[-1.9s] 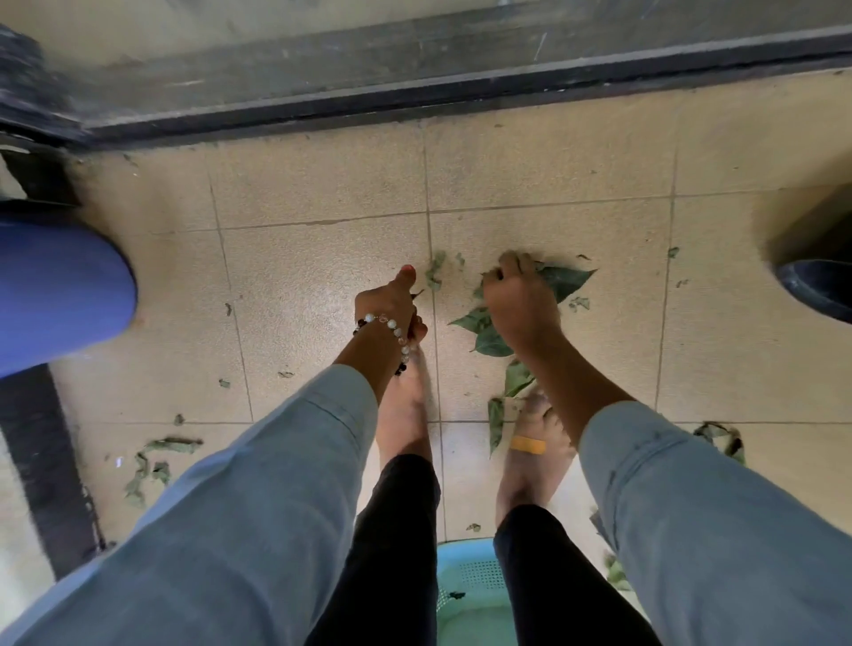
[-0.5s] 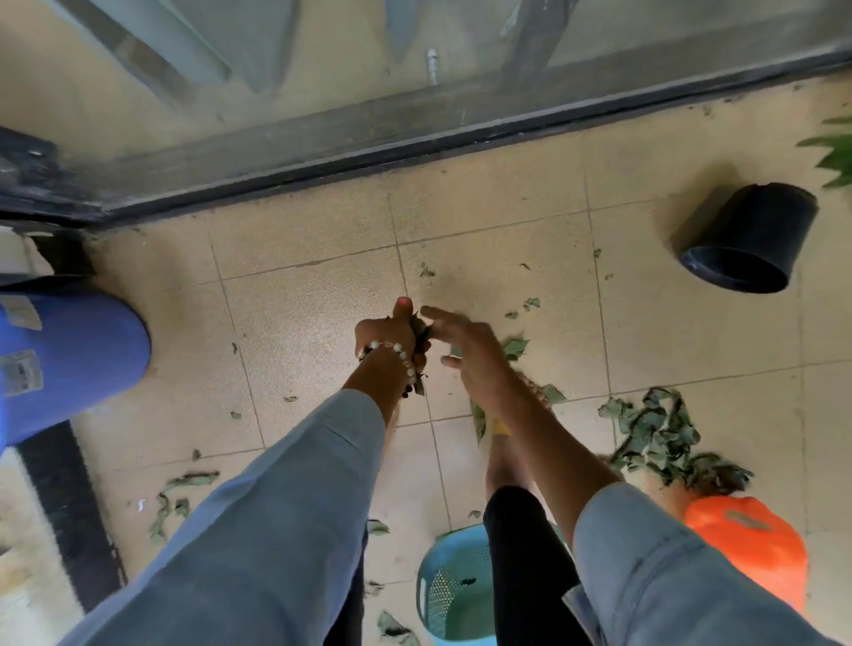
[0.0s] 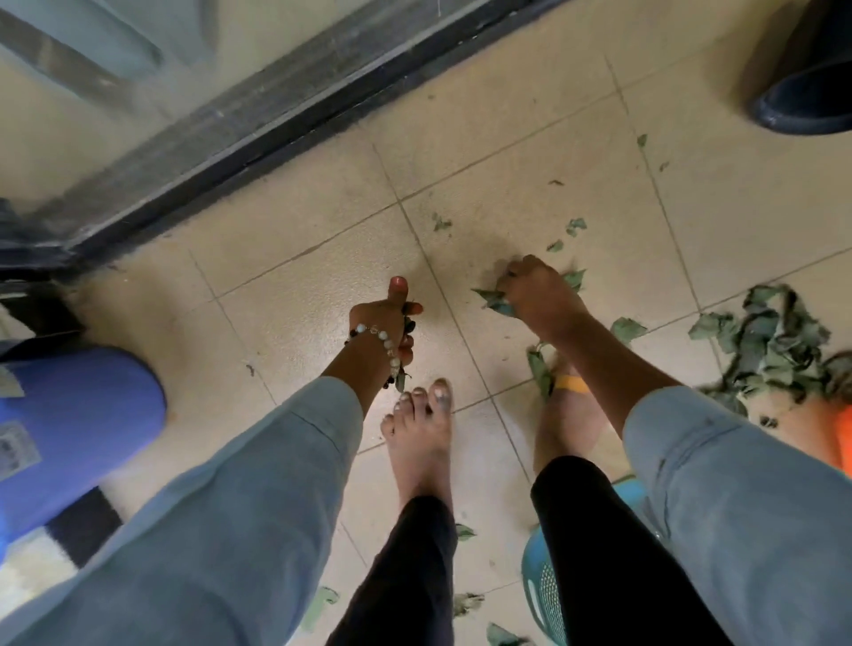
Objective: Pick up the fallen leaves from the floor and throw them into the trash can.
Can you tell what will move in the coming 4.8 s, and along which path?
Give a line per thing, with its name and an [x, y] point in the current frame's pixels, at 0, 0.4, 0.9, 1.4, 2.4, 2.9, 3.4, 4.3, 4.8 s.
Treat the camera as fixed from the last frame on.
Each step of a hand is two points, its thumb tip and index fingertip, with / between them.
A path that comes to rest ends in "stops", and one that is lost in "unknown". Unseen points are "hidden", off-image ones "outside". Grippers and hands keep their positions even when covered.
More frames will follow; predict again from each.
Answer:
bunch of green leaves: [406, 333] [428, 320] [459, 302] [495, 298] [455, 357] [418, 350] [395, 346] outside outside

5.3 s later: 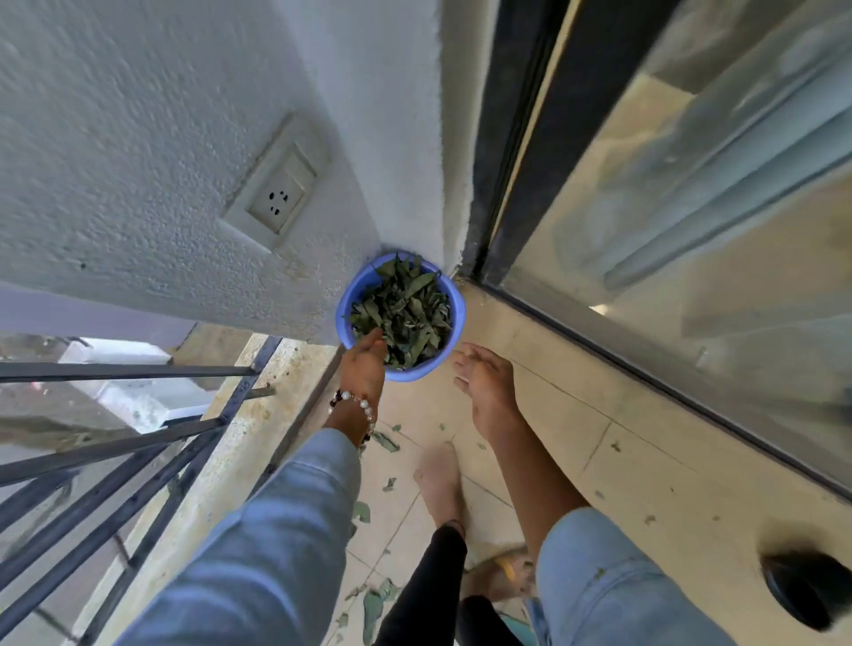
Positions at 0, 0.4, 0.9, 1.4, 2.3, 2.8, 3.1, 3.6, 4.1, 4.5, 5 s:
left hand: [387, 351]/[388, 339] [847, 570]/outside outside unknown
right hand: [467, 361]/[463, 356] outside outside unknown

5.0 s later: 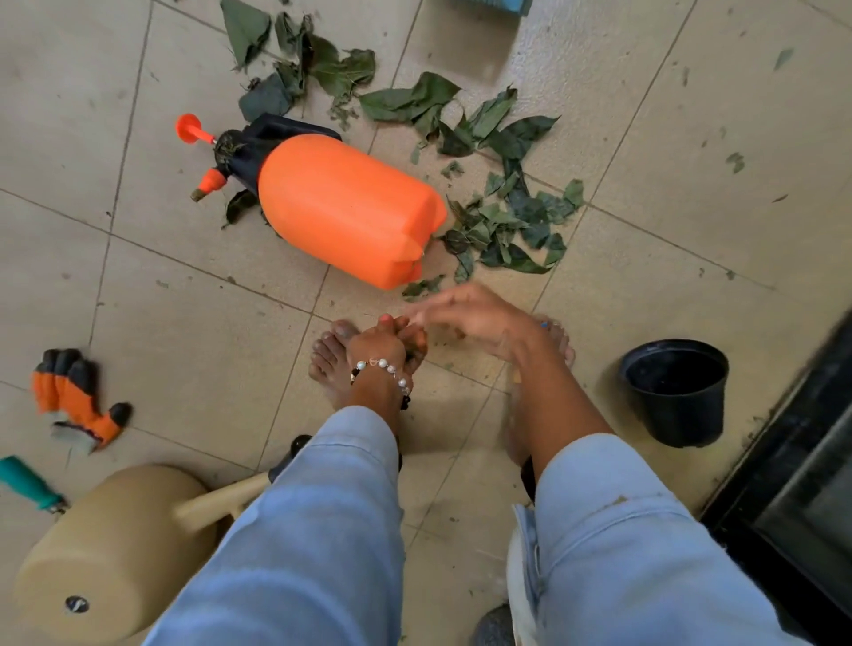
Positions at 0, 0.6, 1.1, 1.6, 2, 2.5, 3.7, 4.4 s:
bunch of green leaves: [513, 226] [513, 226] [513, 226] [424, 302] [439, 315] [428, 317] [432, 317] [418, 316]
orange pump spray bottle: [343, 206] [323, 220] [308, 218] stops
left hand: [381, 318]/[404, 325] [370, 320]/[402, 325] [377, 313]/[412, 326] [395, 294]/[429, 305] [417, 266]/[437, 282] [419, 300]/[431, 291] [428, 284]/[442, 311] [398, 263]/[418, 304]
right hand: [425, 315]/[413, 308] [411, 317]/[409, 306] [472, 263]/[453, 224] [423, 279]/[422, 265] [447, 291]/[430, 281] [468, 238]/[459, 231] [510, 283]/[508, 278] [478, 271]/[472, 264]

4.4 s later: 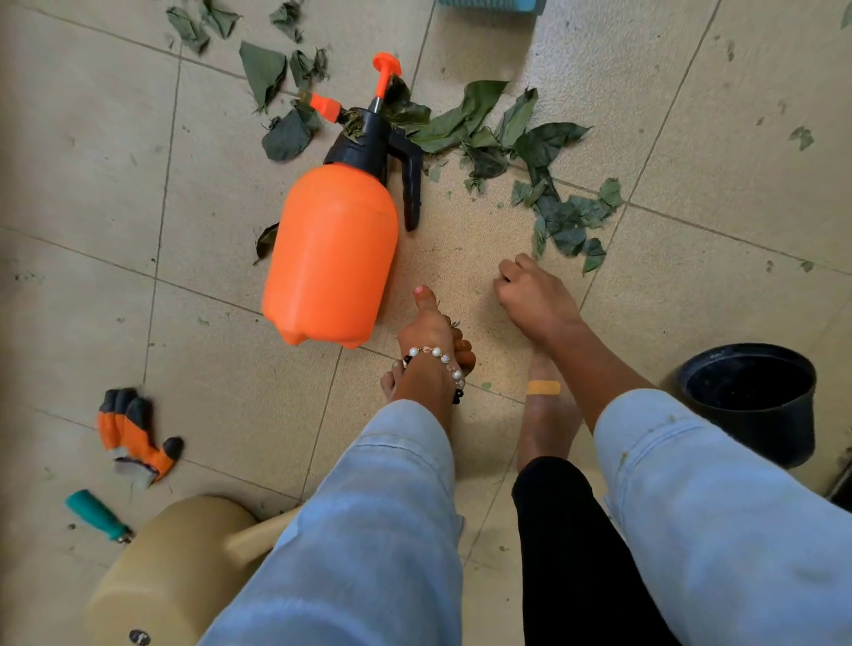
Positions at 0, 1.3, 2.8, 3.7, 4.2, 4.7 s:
bunch of green leaves: [451, 336] [480, 293] [478, 210] [453, 266] [453, 271] outside
left hand: [426, 284]/[449, 325] [470, 250]/[489, 277] [456, 209]/[473, 213] [441, 245]/[456, 232] [441, 236]/[453, 231] outside
right hand: [511, 284]/[505, 276] [556, 241]/[559, 224] [559, 158]/[541, 147] [538, 214]/[528, 174] [553, 219]/[550, 215] outside

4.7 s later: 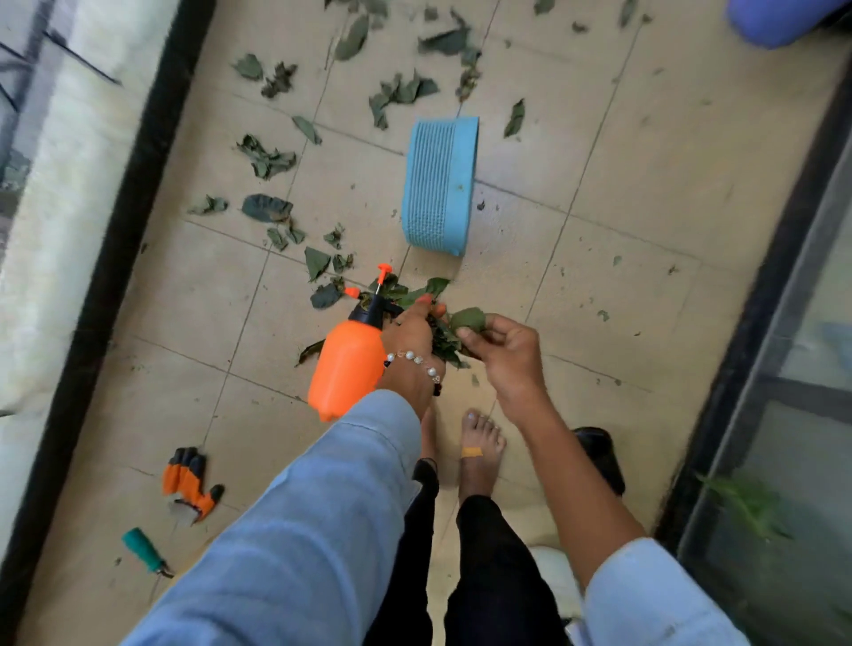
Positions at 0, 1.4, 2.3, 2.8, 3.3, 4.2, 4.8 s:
bunch of green leaves: [446, 340] [422, 366] hidden hidden outside outside hidden
left hand: [438, 299]/[445, 304] [421, 328]/[426, 343] unknown
right hand: [459, 334]/[458, 320] [466, 363]/[471, 365] unknown

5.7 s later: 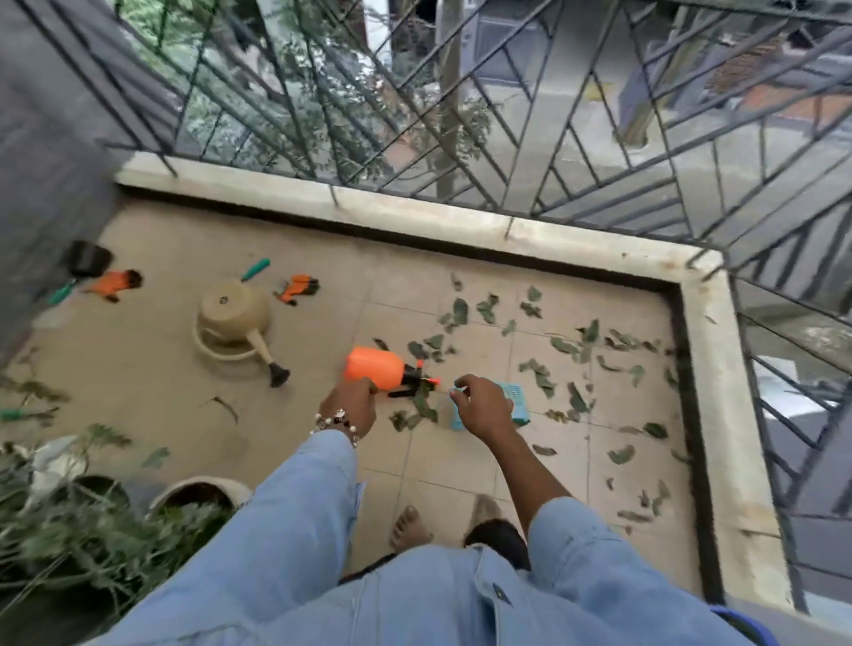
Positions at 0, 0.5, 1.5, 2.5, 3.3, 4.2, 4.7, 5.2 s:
bunch of crumpled leaves: hidden hidden [363, 291] [380, 326] [382, 374] [373, 407] [383, 405] [388, 369]
left hand: [366, 396]/[371, 389] [332, 370]/[338, 363] [317, 279]/[324, 282] [370, 316]/[369, 326] [397, 365]/[391, 374] [389, 398]/[383, 407] [402, 389]/[393, 407] [401, 355]/[396, 365]
right hand: [453, 388]/[456, 385] [424, 360]/[424, 361] [379, 309]/[380, 311] [380, 323]/[384, 320] [401, 420]/[409, 420] [408, 417]/[411, 416] [385, 395]/[384, 393] [417, 368]/[422, 371]

